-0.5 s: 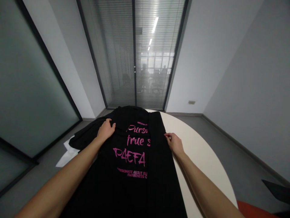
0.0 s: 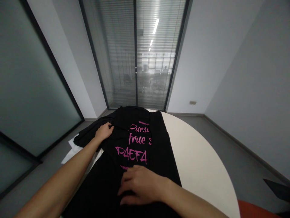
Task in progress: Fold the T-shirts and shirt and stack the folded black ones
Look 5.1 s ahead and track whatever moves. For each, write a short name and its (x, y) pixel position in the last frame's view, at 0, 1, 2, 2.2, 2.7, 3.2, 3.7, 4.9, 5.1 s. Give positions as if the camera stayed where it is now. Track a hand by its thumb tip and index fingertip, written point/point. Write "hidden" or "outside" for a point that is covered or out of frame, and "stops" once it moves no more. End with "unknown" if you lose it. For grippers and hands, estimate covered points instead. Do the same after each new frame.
black T-shirt with pink lettering: (132, 159) (134, 160) (133, 158) (132, 158) (132, 159) (131, 155) (134, 153) (145, 153) (145, 154)
left hand: (113, 127)/(112, 126) (112, 128)/(112, 126) (115, 123)/(114, 126) (116, 123)/(114, 123) (115, 121)/(115, 122) (118, 122)/(118, 121) (132, 126)/(133, 121) (143, 150)/(147, 145) (143, 153)/(147, 146)
right hand: (121, 204)/(119, 194) outside/(85, 207) outside outside (128, 151)/(125, 149) (127, 121)/(126, 117) (129, 113)/(130, 115) (147, 119)/(150, 114) (148, 120)/(149, 116)

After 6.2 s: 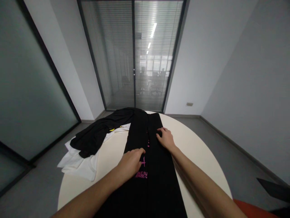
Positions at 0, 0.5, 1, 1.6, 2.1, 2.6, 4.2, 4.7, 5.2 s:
black T-shirt with pink lettering: (146, 163) (146, 164) (146, 165) (146, 165) (146, 165) (146, 165) (147, 166) (147, 165) (148, 153)
left hand: (140, 164)/(146, 154) outside/(154, 189) (134, 149)/(134, 146) (126, 142)/(129, 141) (127, 147)/(126, 145) (124, 146)/(125, 146) (133, 155)/(134, 156) (134, 155)/(133, 155) (135, 152)/(135, 149)
right hand: (157, 134)/(157, 131) (146, 146)/(150, 146) (149, 145)/(149, 146) (150, 187)/(143, 179) (152, 197)/(146, 195) (151, 213)/(145, 207) outside outside (150, 149)/(150, 155)

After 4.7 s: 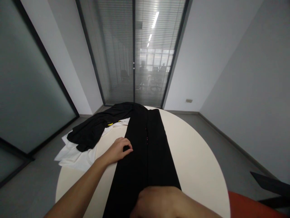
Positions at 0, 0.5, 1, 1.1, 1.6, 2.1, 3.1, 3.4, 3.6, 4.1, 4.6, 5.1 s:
black T-shirt with pink lettering: (145, 159) (147, 148) (147, 146) (147, 146) (146, 143) (146, 142) (145, 138) (147, 155) (146, 163) (146, 166) (147, 164) (147, 163)
left hand: (132, 149)/(132, 150) (133, 147)/(134, 144) (133, 143)/(133, 140) (133, 142)/(132, 140) (130, 137)/(128, 129) (128, 133)/(128, 126) (126, 163)/(133, 162) (125, 191)/(127, 185) (127, 206)/(131, 201) (129, 166)/(128, 159) (132, 160)/(130, 158) (130, 157)/(131, 155)
right hand: outside (149, 144)/(149, 149) (165, 180)/(153, 143) (163, 170)/(153, 142) (163, 140)/(163, 132) (157, 144)/(156, 139) (153, 167)/(149, 162) (158, 200)/(151, 186) outside/(154, 211) (157, 163)/(159, 160) (161, 169)/(158, 163) (165, 163)/(159, 158)

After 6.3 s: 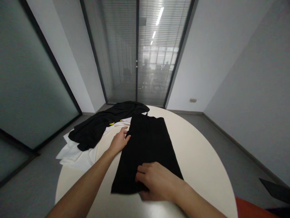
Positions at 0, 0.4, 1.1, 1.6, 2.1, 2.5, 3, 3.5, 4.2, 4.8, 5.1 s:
black T-shirt with pink lettering: (147, 154) (143, 166) (143, 168) (144, 167) (145, 160) (145, 156) (145, 156) (145, 155) (147, 154) (150, 149) (149, 149)
left hand: (129, 136)/(128, 128) (122, 149)/(123, 142) (125, 148)/(122, 145) (126, 135)/(125, 133) (130, 128)/(129, 120) (126, 127)/(128, 122) (127, 129)/(129, 122) (134, 139)/(134, 131) (129, 132)/(132, 126) (129, 149)/(127, 145) (122, 167)/(117, 160)
right hand: (141, 198)/(137, 185) outside (159, 148)/(161, 148) (166, 138)/(164, 136) (161, 127)/(164, 122) (160, 126)/(159, 124) (154, 131)/(152, 125) (155, 139)/(154, 132) (164, 136)/(162, 130) (168, 141)/(168, 136) (171, 158)/(169, 148)

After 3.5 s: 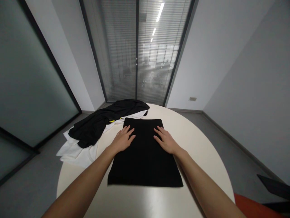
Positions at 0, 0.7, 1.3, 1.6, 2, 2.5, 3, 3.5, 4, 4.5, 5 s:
black T-shirt with pink lettering: (145, 152) (147, 151) (149, 145) stops
left hand: (134, 136)/(134, 129) (129, 129)/(132, 123) (129, 146)/(127, 142) (122, 162)/(117, 156) (119, 175)/(120, 164) (121, 173)/(122, 169) (126, 157)/(124, 164) (133, 166)/(138, 145) (136, 164)/(140, 145) (142, 143)/(142, 133) (141, 144)/(142, 133)
right hand: (155, 136)/(154, 129) (164, 133)/(162, 127) (167, 138)/(168, 133) (171, 154)/(169, 145) (183, 177)/(175, 162) (182, 177)/(181, 162) (169, 155)/(175, 157) (151, 171)/(146, 147) (145, 166)/(143, 144) (150, 151)/(148, 140) (145, 137)/(147, 129)

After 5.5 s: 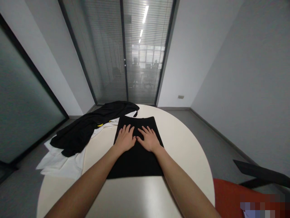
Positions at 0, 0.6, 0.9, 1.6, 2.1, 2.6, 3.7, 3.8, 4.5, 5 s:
left hand: (134, 137)/(133, 128) (134, 136)/(132, 128) (135, 137)/(133, 128) (132, 133)/(129, 127) (131, 133)/(128, 126) (131, 133)/(130, 124) (128, 137)/(127, 129) (133, 136)/(130, 129) (132, 135)/(128, 129) (119, 131)/(118, 127)
right hand: (137, 137)/(138, 129) (140, 133)/(144, 126) (135, 130)/(142, 124) (143, 130)/(146, 124) (142, 129)/(145, 122) (138, 126)/(141, 120) (144, 123)/(148, 120) (144, 123)/(148, 120) (153, 124)/(152, 122) (155, 126)/(156, 126)

